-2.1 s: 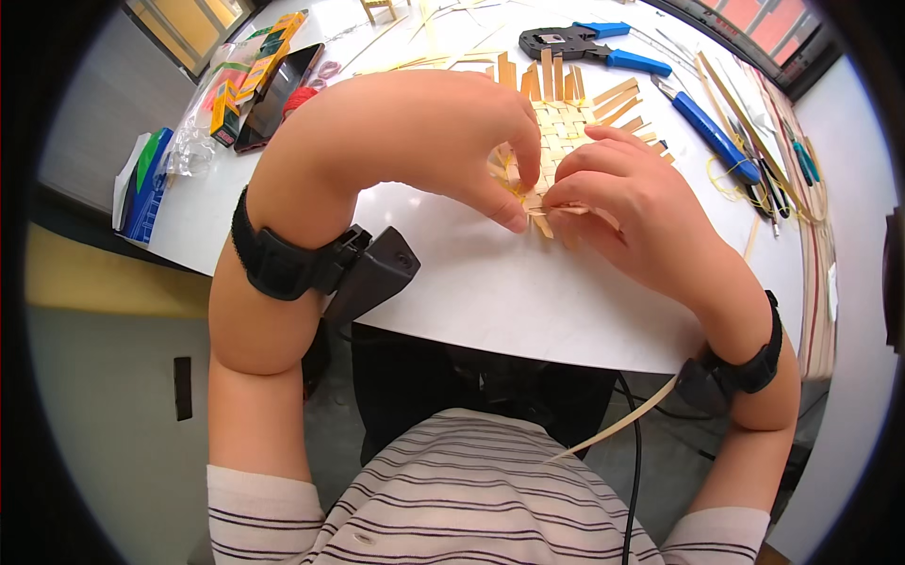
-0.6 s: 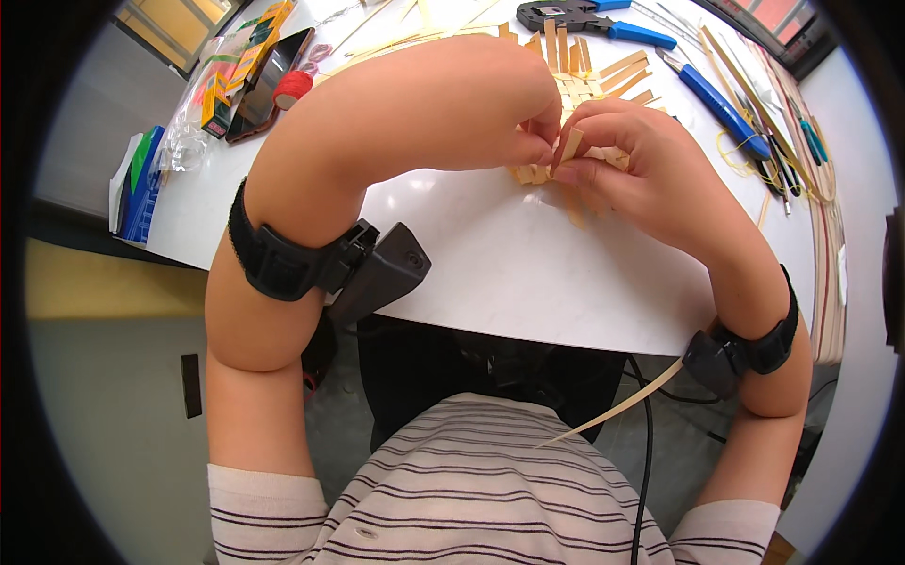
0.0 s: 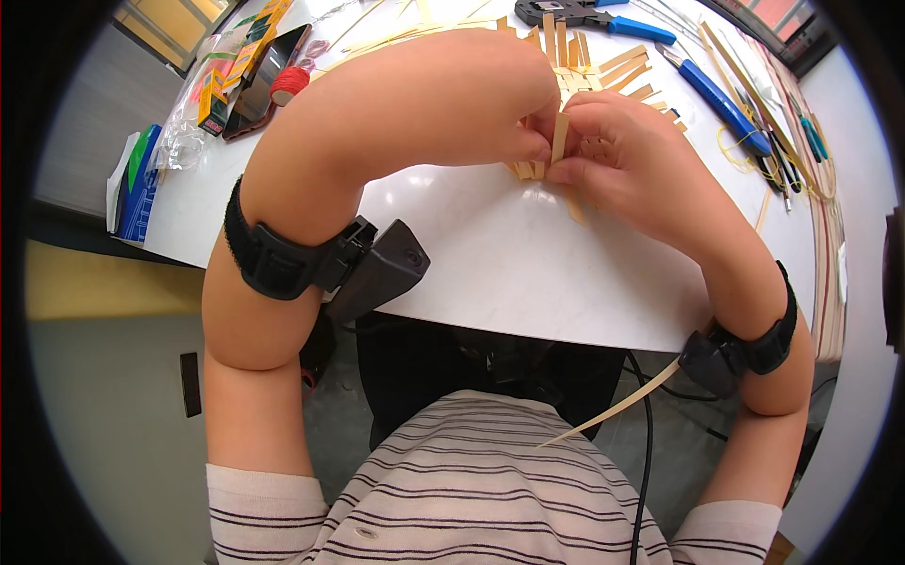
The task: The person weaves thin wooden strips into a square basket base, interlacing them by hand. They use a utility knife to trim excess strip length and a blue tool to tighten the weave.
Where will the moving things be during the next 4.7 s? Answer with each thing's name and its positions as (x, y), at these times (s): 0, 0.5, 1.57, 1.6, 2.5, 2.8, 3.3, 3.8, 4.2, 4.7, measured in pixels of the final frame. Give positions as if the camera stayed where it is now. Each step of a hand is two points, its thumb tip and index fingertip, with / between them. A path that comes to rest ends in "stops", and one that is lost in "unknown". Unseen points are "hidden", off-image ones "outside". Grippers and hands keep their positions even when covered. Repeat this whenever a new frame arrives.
woven wooden strip basket base: (573, 102) (572, 102) (574, 104) (574, 104) (574, 106) (573, 104) (570, 106) (580, 117) (582, 119) (547, 108)
left hand: (523, 147)/(520, 145) (524, 143)/(519, 139) (535, 122)/(515, 120) (534, 123)/(515, 120) (533, 131)/(519, 127) (529, 132)/(514, 124) (528, 136)/(517, 126) (570, 154)/(545, 130) (569, 142)/(547, 125) outside/(489, 7)
right hand: (556, 167)/(554, 156) (559, 169)/(560, 155) (584, 235)/(578, 144) (584, 232)/(577, 145) (584, 176)/(579, 162) (576, 165)/(572, 156) (565, 155)/(572, 144) (596, 146)/(596, 128) (629, 96)/(629, 77) (633, 65)/(633, 46)

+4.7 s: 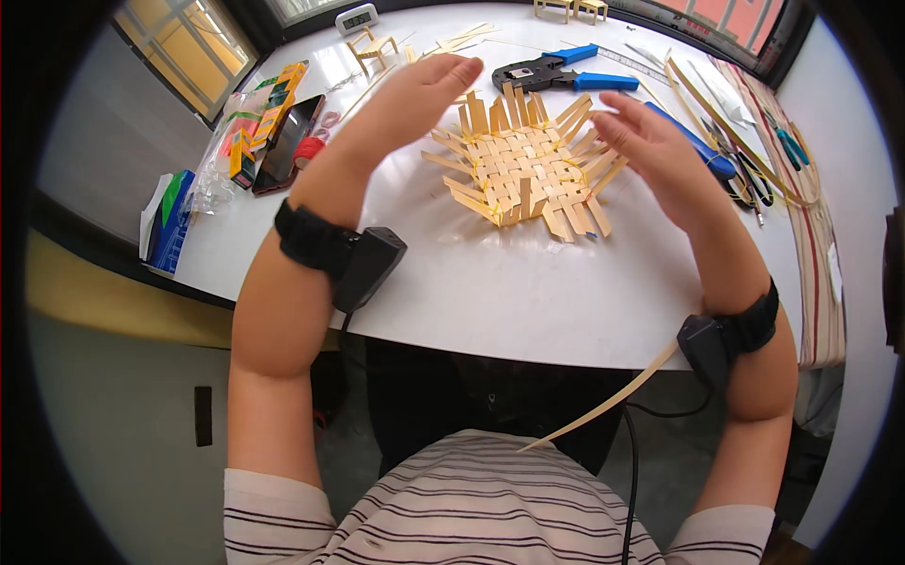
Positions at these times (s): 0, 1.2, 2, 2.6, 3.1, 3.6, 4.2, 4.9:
woven wooden strip basket base: (526, 167) (573, 139) (566, 138) (550, 145) stops
left hand: (480, 71)/(475, 79) (518, 44)/(548, 63) (519, 40)/(558, 64) (488, 88)/(511, 68) (489, 84)/(511, 66) (494, 76)/(517, 66) (495, 76)/(513, 64) (508, 67)/(514, 68)
right hand: (593, 121)/(601, 99) (643, 94)/(634, 75) (645, 81)/(612, 63) (642, 79)/(620, 64) (651, 72)/(626, 61) (648, 74)/(621, 65) (649, 76)/(618, 66) (643, 75)/(615, 70)

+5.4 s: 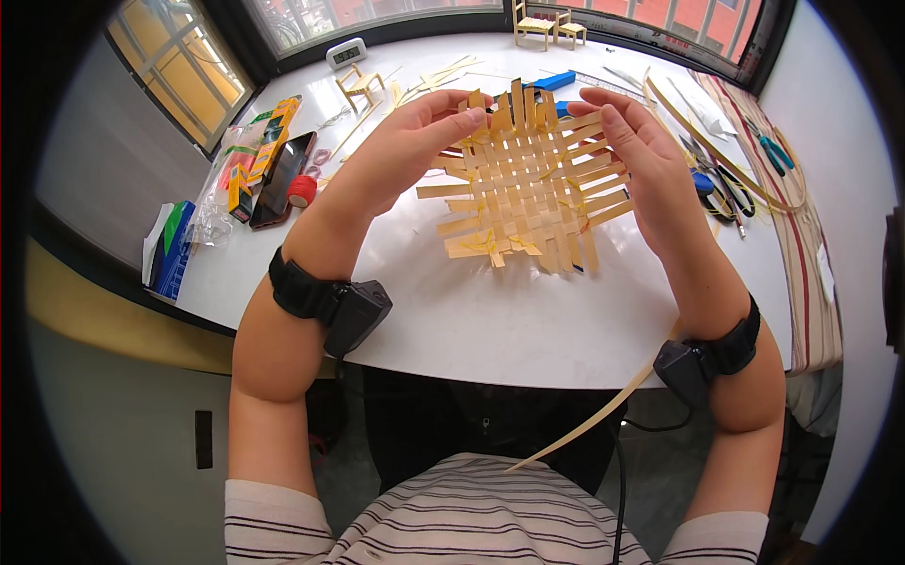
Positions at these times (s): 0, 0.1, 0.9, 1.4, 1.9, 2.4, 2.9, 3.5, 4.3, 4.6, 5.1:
woven wooden strip basket base: (522, 179) (521, 179) (521, 180) (521, 203) (523, 212) stops
thin yellow tie string: hidden hidden hidden hidden hidden (674, 197) (674, 193) (673, 186) (643, 174) (637, 149) (647, 117)
left hand: (478, 110)/(491, 105) (478, 110)/(491, 105) (483, 116)/(493, 105) (467, 152)/(477, 128) (468, 121)/(461, 101) (510, 292)/(499, 246) (512, 267)/(510, 236) (481, 126)/(474, 112) (624, 119)/(618, 103) (562, 127)/(554, 131) (510, 111)/(503, 108)
right hand: (602, 105)/(580, 100) (601, 104)/(579, 99) (604, 105)/(580, 96) (581, 123)/(571, 105) (585, 129)/(582, 94) (686, 128)/(686, 128) (700, 172)/(697, 158) (696, 127)/(694, 134) (629, 105)/(625, 99) (629, 111)/(627, 104) (655, 103)/(652, 99)

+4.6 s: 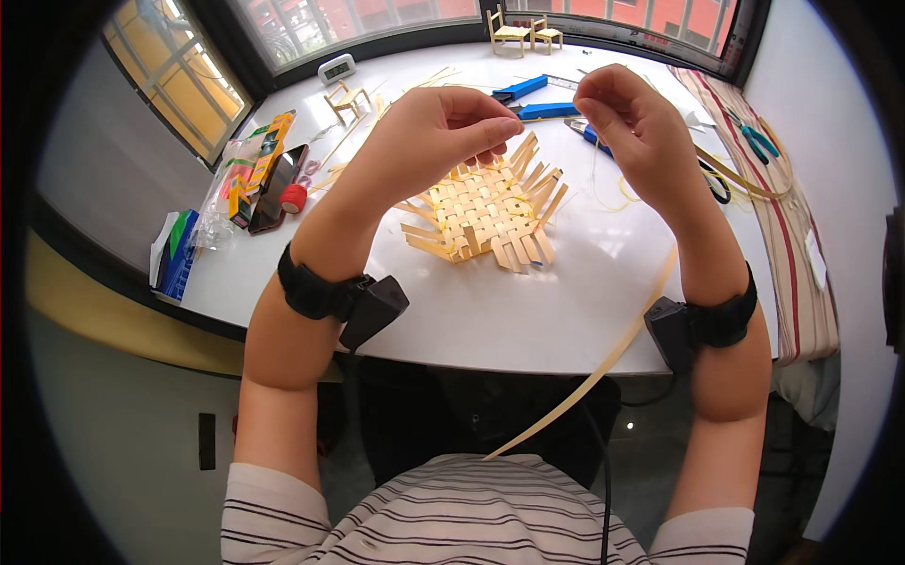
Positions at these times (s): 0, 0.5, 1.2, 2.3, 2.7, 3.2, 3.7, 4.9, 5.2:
woven wooden strip basket base: (481, 206) (481, 206) (481, 206) (494, 135) (505, 141) (507, 145) (508, 122) (471, 101) (464, 106)
thin yellow tie string: (588, 141) (599, 110) (544, 151) (547, 128) (544, 138) (541, 134) (537, 132) (535, 174) (532, 179)
left hand: (512, 128)/(511, 132) (468, 117)/(466, 115) (523, 169)/(510, 149) (448, 104)/(465, 117) (460, 118)/(477, 127) (467, 127)/(483, 131) (503, 159)/(504, 150) (480, 141)/(481, 123) (481, 138)/(468, 129)
right hand: (581, 106)/(580, 100) (610, 96)/(609, 93) (555, 130)/(542, 134) (567, 134)/(575, 118) (556, 146)/(564, 131) (555, 144)/(563, 129) (544, 133)/(542, 132) (545, 130)/(526, 151) (539, 134)/(524, 156)

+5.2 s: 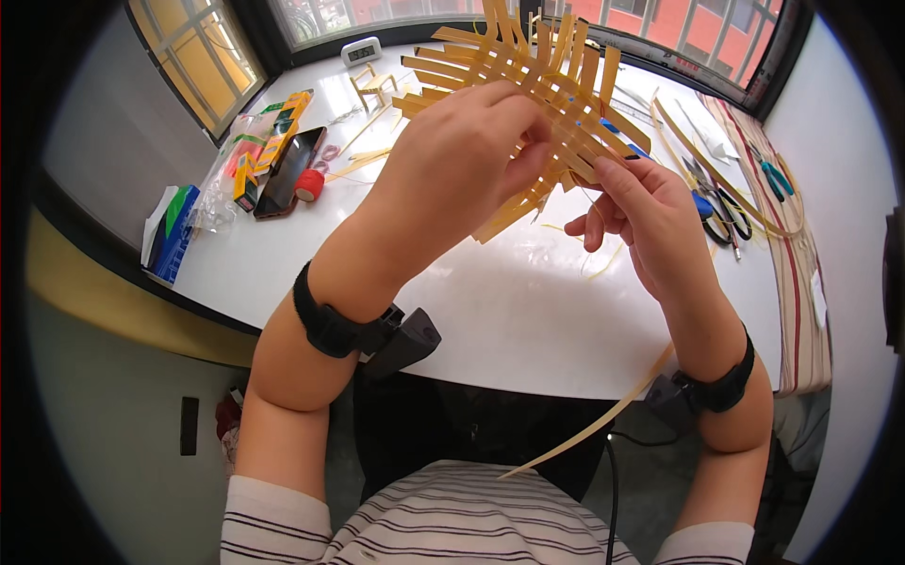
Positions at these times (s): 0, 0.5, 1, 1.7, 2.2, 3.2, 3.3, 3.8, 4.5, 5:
woven wooden strip basket base: (530, 113) (520, 204) (517, 228) stops
thin yellow tie string: (588, 201) (547, 220) (562, 283) (572, 285) (559, 295) (564, 293) (581, 273) (573, 258) (569, 296) (582, 244)
left hand: (540, 150)/(529, 137) (515, 192)/(503, 189) (506, 214)/(494, 211) (507, 220)/(496, 215) stops
right hand: (602, 155)/(578, 174) (554, 228)/(560, 249) (598, 311)/(603, 318) (622, 296)/(615, 303) (612, 324)/(608, 334) (622, 287)/(623, 297) (632, 270)/(634, 279) (608, 245)/(604, 256) (606, 271)/(601, 282) (616, 223)/(613, 223)

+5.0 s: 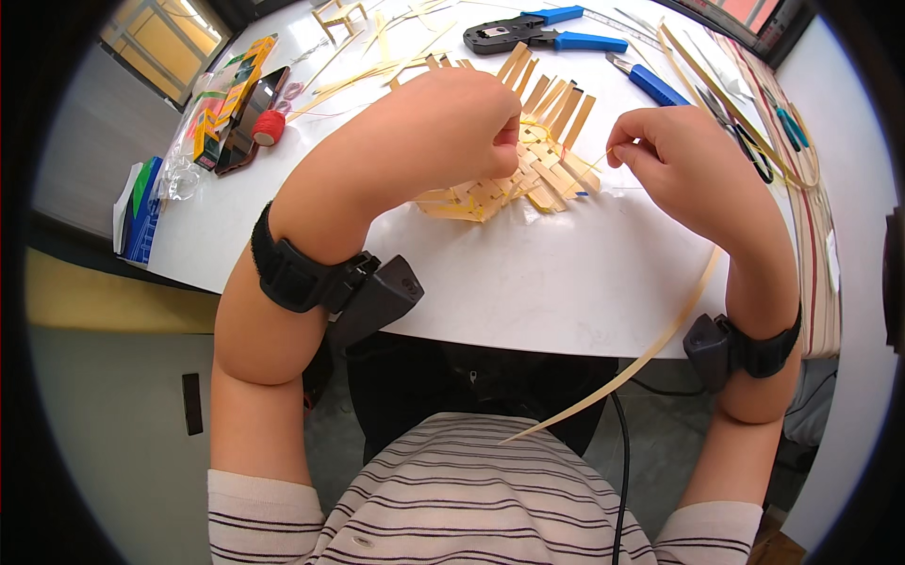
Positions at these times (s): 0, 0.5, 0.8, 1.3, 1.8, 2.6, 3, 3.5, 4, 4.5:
woven wooden strip basket base: (515, 153) (514, 152) (514, 153) (525, 165) (536, 193) (534, 206) (531, 202) (528, 175) (526, 180) (507, 180)
thin yellow tie string: (588, 169) (551, 180) (541, 191) (547, 168) (562, 140) (577, 159) (588, 180) (575, 167) (558, 165) (546, 157)
left hand: (495, 144)/(479, 140) (500, 152)/(480, 143) (496, 147)/(483, 139) (512, 156)/(491, 151) (529, 191)/(515, 181) (546, 199)/(532, 199) (564, 203)/(554, 207) (557, 167)/(544, 166) (529, 162)/(522, 156) (517, 164)/(505, 156)
right hand: (628, 147)/(624, 147) (569, 172)/(559, 198) (576, 189)/(570, 207) (576, 164)/(567, 180) (570, 135)/(562, 149) (579, 127)/(580, 131) (585, 114)/(585, 114) (592, 165)/(582, 168) (556, 177)/(556, 175) (554, 167)/(553, 166)

